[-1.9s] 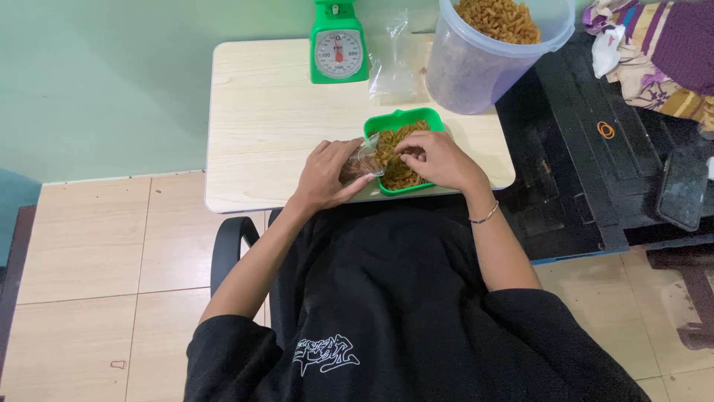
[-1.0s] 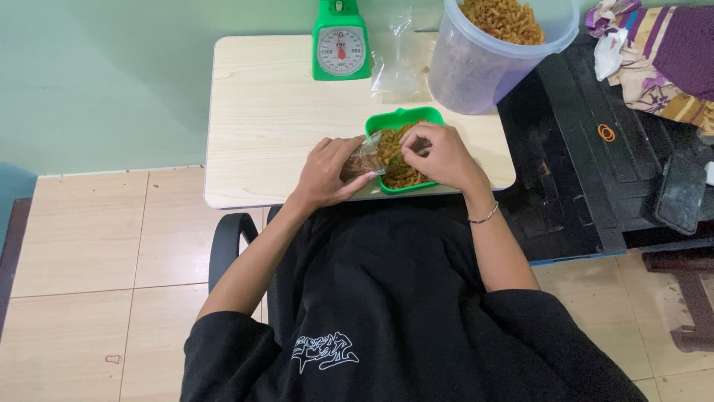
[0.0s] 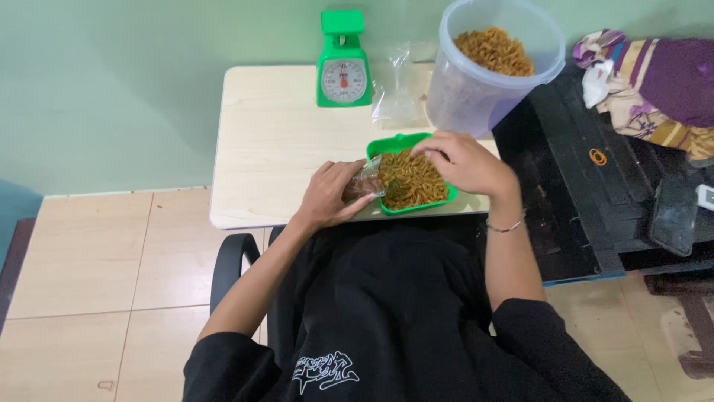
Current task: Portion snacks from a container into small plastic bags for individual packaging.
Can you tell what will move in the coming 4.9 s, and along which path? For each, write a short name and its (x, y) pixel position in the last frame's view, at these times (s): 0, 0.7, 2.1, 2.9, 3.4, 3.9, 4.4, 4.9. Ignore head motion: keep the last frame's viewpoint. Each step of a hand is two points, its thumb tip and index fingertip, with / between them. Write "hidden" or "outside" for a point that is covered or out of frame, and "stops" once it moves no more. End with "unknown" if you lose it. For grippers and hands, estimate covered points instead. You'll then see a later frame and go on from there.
right hand: (428, 151)/(413, 151) (402, 171)/(385, 153) (397, 175)/(398, 168) (391, 175)/(384, 155) (406, 186)/(398, 177) (410, 172)/(396, 163) (391, 176)/(378, 158) (403, 192)/(393, 182)

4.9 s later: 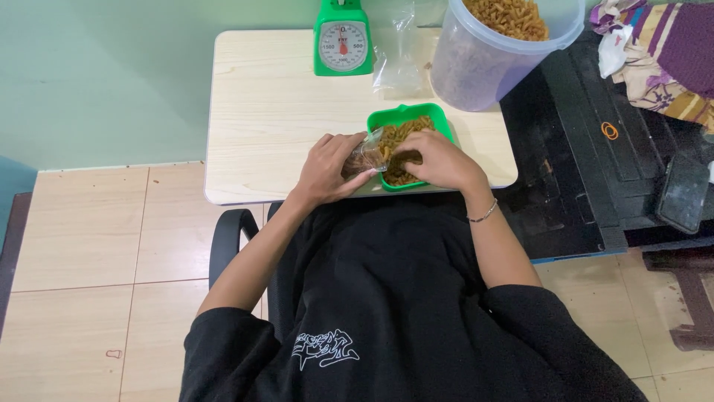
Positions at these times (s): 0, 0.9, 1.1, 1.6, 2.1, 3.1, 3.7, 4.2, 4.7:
right hand: (405, 167)/(396, 156) (391, 156)/(380, 132) (401, 142)/(389, 125) (405, 168)/(394, 154) (403, 165)/(390, 156) (405, 162)/(394, 148) (408, 140)/(399, 129) (386, 151)/(379, 127) (405, 166)/(393, 156)

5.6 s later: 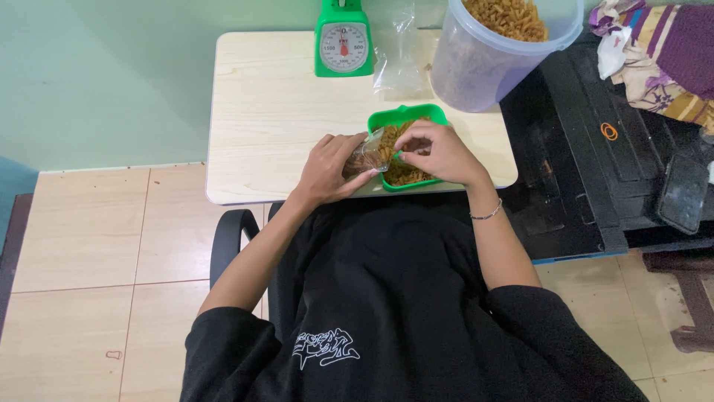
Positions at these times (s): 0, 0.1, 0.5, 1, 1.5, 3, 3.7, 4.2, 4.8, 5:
small clear plastic bag of snacks: (365, 156) (364, 156) (364, 156) (365, 156) (364, 156) (348, 143) (353, 141) (352, 143) (360, 152) (361, 153)
left hand: (376, 171)/(367, 135) (376, 172)/(367, 135) (375, 172)/(367, 135) (376, 172)/(368, 135) (376, 171)/(368, 135) (363, 154)/(350, 110) (368, 156)/(350, 107) (368, 159)/(350, 109) (377, 165)/(363, 125) (378, 167)/(365, 129)
right hand: (400, 157)/(394, 148) (402, 153)/(395, 145) (398, 156)/(392, 140) (404, 153)/(390, 137) (407, 154)/(397, 148) (395, 170)/(388, 158) (383, 122)/(377, 112) (374, 120)/(359, 117) (382, 151)/(369, 135) (382, 159)/(371, 134)

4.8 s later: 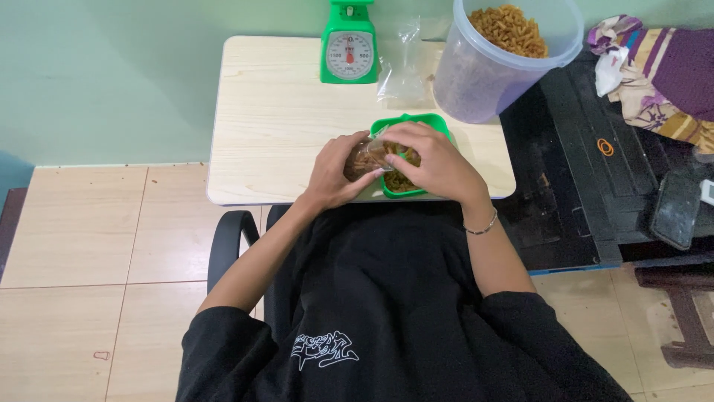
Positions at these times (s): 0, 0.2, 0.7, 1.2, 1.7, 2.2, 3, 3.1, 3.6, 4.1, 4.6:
left hand: (382, 171)/(370, 131) (382, 173)/(372, 135) (382, 171)/(371, 135) (382, 171)/(371, 134) (380, 170)/(369, 133) (372, 161)/(351, 114) (374, 166)/(362, 125) (376, 167)/(365, 126) (383, 160)/(367, 125) (384, 160)/(368, 137) (380, 162)/(366, 134)
right hand: (389, 157)/(377, 141) (388, 164)/(378, 140) (386, 161)/(374, 146) (384, 157)/(374, 150) (416, 141)/(408, 130) (415, 159)/(405, 153) (385, 134)/(372, 128) (385, 135)/(372, 130) (389, 142)/(379, 136) (392, 133)/(389, 150) (411, 118)/(404, 132)

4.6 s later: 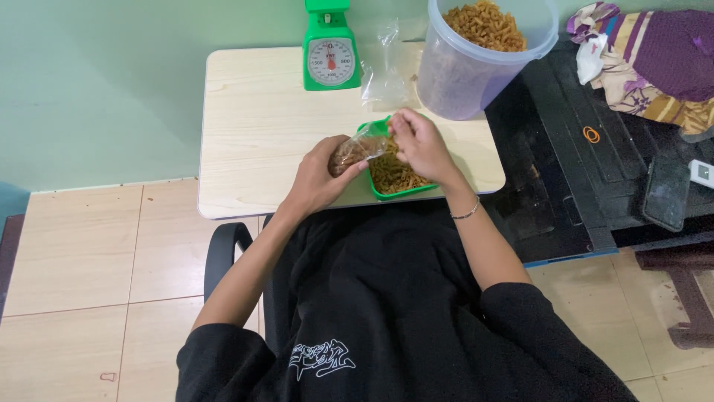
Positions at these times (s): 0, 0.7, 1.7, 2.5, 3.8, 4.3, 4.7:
small clear plastic bag of snacks: (358, 150) (327, 148) (358, 166) stops
left hand: (367, 165)/(351, 138) (348, 172)/(323, 132) (366, 186)/(355, 146) stops
right hand: (394, 118)/(388, 133) (400, 150)/(389, 147) (402, 162)/(392, 152) (395, 149)/(383, 134) (399, 159)/(390, 153) (392, 160)/(383, 145) (395, 154)/(382, 145)

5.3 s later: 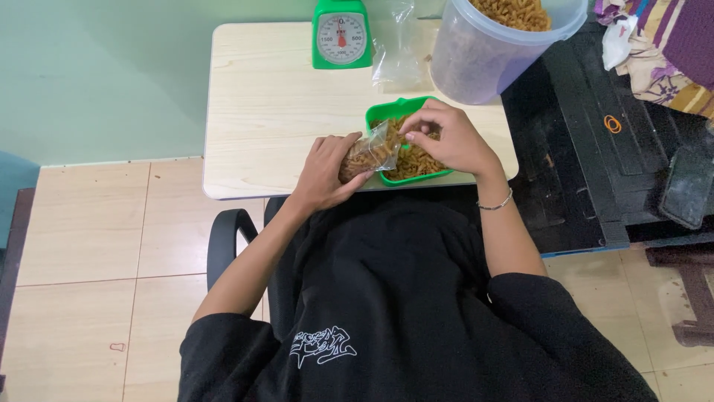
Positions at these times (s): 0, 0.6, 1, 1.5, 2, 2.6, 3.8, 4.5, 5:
right hand: (408, 136)/(401, 132) (403, 132)/(394, 119) (408, 147)/(398, 143) (406, 162)/(400, 152) (405, 162)/(402, 157) (414, 135)/(410, 126) (394, 144)/(393, 126) (403, 158)/(398, 152) (412, 140)/(404, 128)

